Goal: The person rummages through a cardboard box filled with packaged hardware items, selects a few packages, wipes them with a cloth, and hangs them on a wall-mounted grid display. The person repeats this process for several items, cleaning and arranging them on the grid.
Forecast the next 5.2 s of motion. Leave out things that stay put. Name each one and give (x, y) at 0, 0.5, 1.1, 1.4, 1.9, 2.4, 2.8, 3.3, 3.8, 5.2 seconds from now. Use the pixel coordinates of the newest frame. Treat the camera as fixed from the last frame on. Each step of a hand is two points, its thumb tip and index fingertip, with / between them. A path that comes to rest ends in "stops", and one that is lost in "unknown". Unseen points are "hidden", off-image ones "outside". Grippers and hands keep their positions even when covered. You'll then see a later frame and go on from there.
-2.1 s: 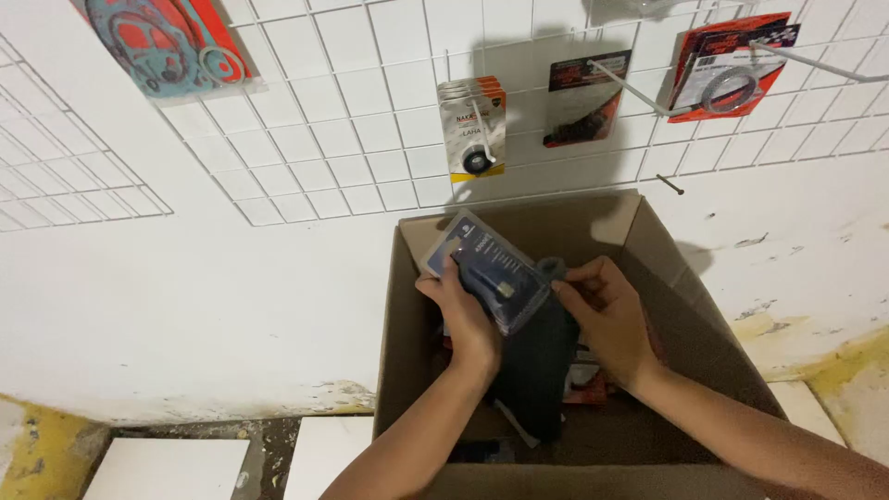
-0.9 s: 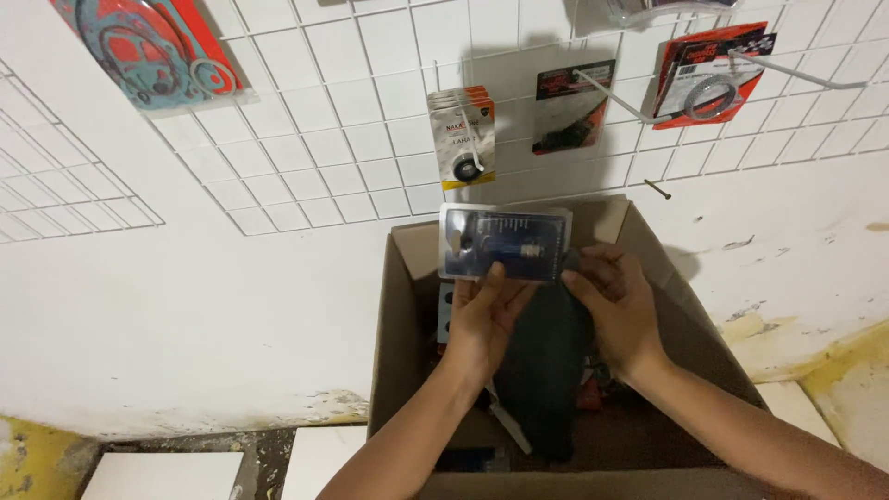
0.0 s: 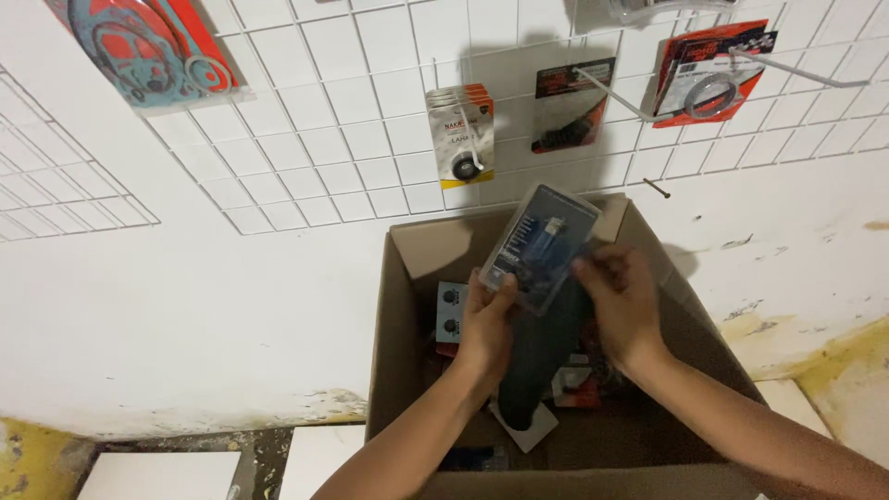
blue light bulb blister pack: (539, 246) (533, 232) (554, 249) (533, 238) (573, 275) (690, 200) outside hidden hidden hidden
dark grey and yellow cloth: (545, 347) (563, 344) (548, 380) (541, 388) (597, 409) stops
left hand: (510, 274)/(489, 255) (511, 268)/(494, 250) (508, 272)/(516, 263) (471, 250)/(490, 245) (542, 232)/(548, 243) (703, 259)/(691, 169) outside outside unknown
right hand: (569, 259)/(589, 258) (582, 257)/(590, 236) (544, 306)/(525, 291) (536, 350)/(531, 340) (605, 265)/(595, 255) (749, 200)/(710, 199) outside outside unknown

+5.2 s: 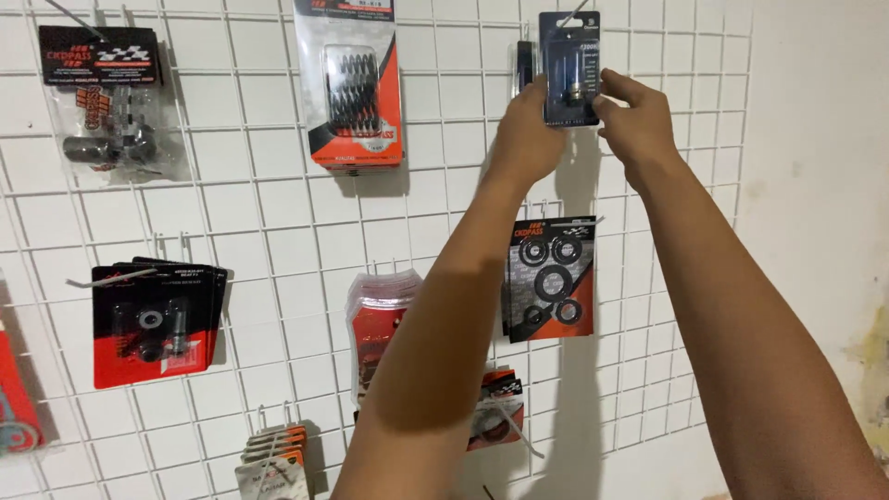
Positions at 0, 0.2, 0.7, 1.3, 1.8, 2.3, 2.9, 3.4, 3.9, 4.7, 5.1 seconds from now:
blue light bulb blister pack: (569, 69) (557, 79) (548, 113) hidden hidden hidden hidden hidden hidden hidden hidden
left hand: (554, 124)/(557, 86) (552, 131)/(542, 91) (547, 202)/(516, 125) outside outside outside outside outside outside outside outside
right hand: (601, 106)/(606, 74) (582, 124)/(594, 82) (587, 162)/(597, 127) (551, 487)/(547, 469) outside outside outside outside outside outside outside

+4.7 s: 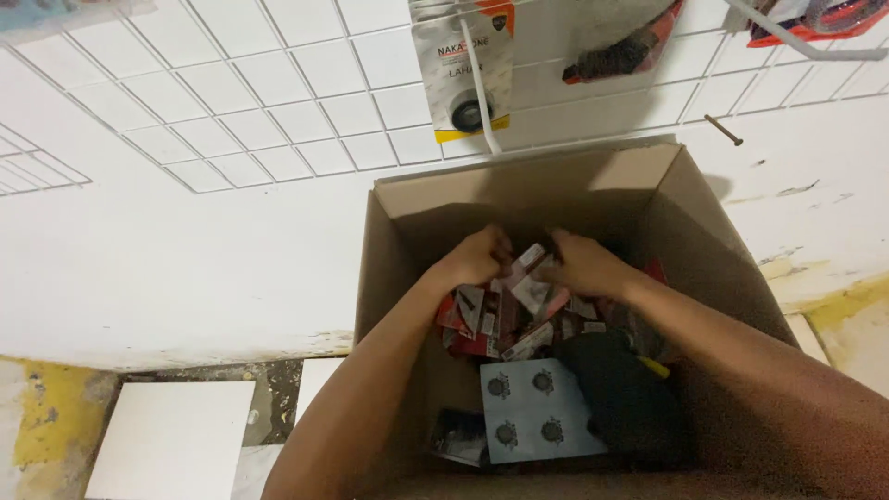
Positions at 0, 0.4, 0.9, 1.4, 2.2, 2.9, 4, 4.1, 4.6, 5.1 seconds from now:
red Federal brake pad pack: hidden (519, 301) (519, 301) (519, 301) (532, 312) (510, 291) (477, 396) stops
left hand: (503, 267)/(500, 247) (504, 333)/(493, 328) (515, 294)/(516, 285) (475, 334)/(484, 323) (493, 286)/(495, 274) (495, 242)/(500, 233) (491, 328)/(490, 290) (487, 326)/(488, 292) (472, 297)/(467, 298) (510, 257)/(509, 253)
right hand: (535, 271)/(543, 232) (569, 260)/(563, 233) (589, 274)/(576, 251) (602, 268)/(594, 264) (600, 273)/(606, 286) (608, 273)/(614, 288) (559, 324)/(553, 313) (558, 325)/(553, 313) (582, 304)/(577, 284) (558, 237)/(545, 229)

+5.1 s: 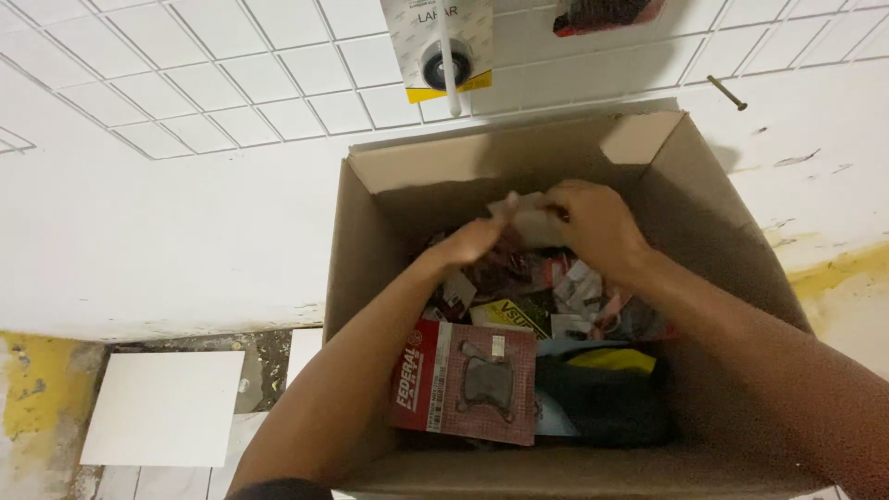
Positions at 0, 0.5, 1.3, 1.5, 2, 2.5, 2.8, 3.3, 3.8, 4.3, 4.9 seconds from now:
red gasket set pack: (639, 308) (639, 308) (639, 308) (639, 308) (631, 291) (605, 218) (571, 229) (565, 246) (540, 256) hidden hidden
small red-white pack with black round part: (520, 222) (482, 198) (511, 211) (505, 213) (495, 279) hidden hidden hidden hidden hidden hidden
left hand: (504, 235)/(503, 231) (477, 203)/(476, 195) (489, 222)/(483, 187) (486, 226)/(483, 192) (475, 275)/(486, 256) (510, 246)/(499, 216) (510, 221)/(493, 198) (498, 232)/(495, 226) (502, 228)/(499, 227) (513, 220)/(519, 206) (486, 214)/(486, 191)
right hand: (554, 214)/(541, 206) (565, 213)/(570, 219) (571, 268)/(571, 258) (556, 237)/(561, 235) (589, 254)/(600, 251) (619, 206)/(643, 206) (602, 217)/(618, 215) (598, 233)/(604, 226) (548, 231)/(556, 212) (532, 217)/(537, 199) (539, 197)/(558, 165)

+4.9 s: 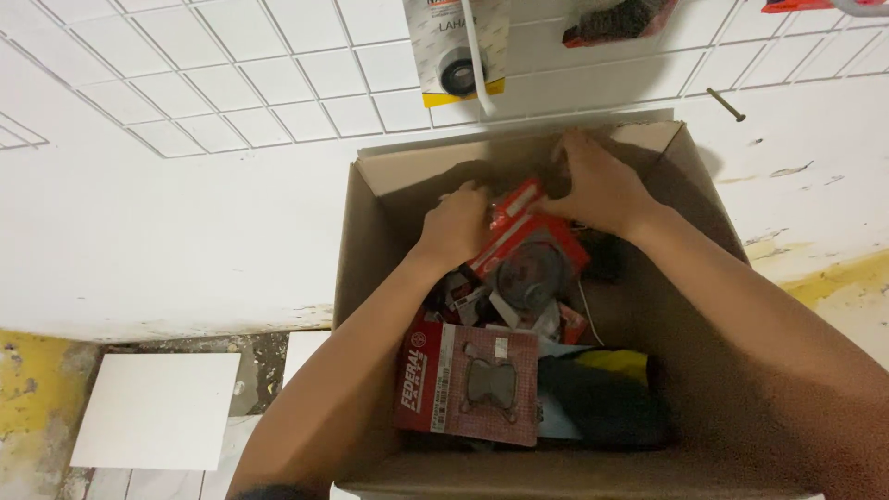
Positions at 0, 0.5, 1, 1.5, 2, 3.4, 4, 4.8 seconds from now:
dark grey and yellow cloth: (603, 397) (603, 397) (602, 388) (582, 325) (609, 283) (614, 274) (619, 271) (552, 270)
red gasket set pack: (528, 258) (516, 260) (524, 251) (485, 250) (508, 266) (513, 270) (514, 271) (528, 271)
left hand: (483, 224)/(483, 201) (474, 229)/(471, 204) (488, 209)/(492, 193) (478, 199)/(475, 166) (488, 217)/(483, 202) (495, 214)/(498, 203) (485, 204)/(486, 191) (466, 205)/(488, 195)
right hand: (535, 208)/(554, 178) (586, 379)/(568, 335) (529, 379)/(526, 352) (545, 282)/(554, 256) (541, 244)/(568, 191) (563, 180)/(565, 166) (570, 181)/(566, 158) (482, 224)/(465, 221)

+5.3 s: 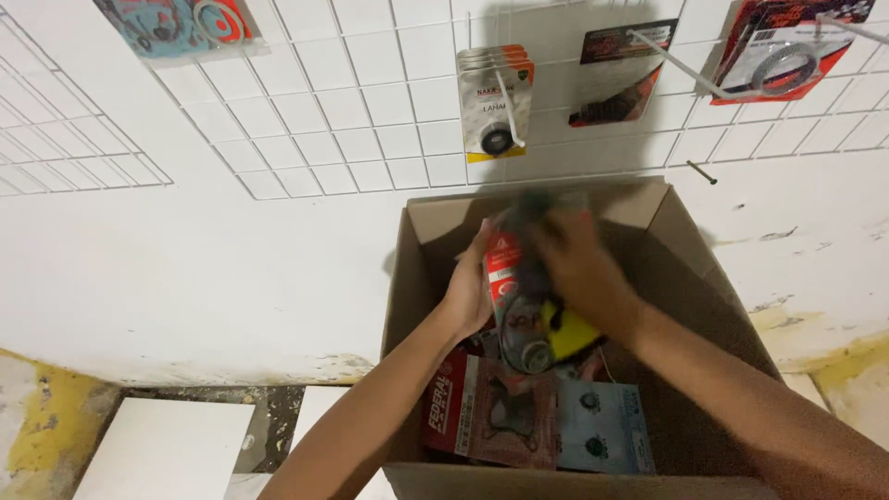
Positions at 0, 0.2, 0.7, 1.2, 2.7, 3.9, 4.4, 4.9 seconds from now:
dark grey and yellow cloth: (553, 278) (552, 286) (525, 297) (561, 293) (537, 307) (564, 276) (602, 261) (573, 282)
red gasket set pack: (536, 289) (548, 292) (553, 290) (543, 303) (540, 293) (548, 306) (567, 292) (551, 270)
left hand: (483, 216)/(530, 219) (484, 220)/(535, 231) (478, 220)/(523, 248) (537, 253)/(536, 240) (480, 221)/(524, 241) (497, 222)/(543, 246) (532, 268)/(527, 254) (491, 250)/(512, 239)
right hand: (531, 254)/(524, 231) (534, 267)/(519, 252) (512, 289)/(512, 247) (538, 254)/(552, 226) (524, 291)/(500, 266) (540, 254)/(547, 221) (592, 223)/(601, 201) (541, 278)/(549, 236)

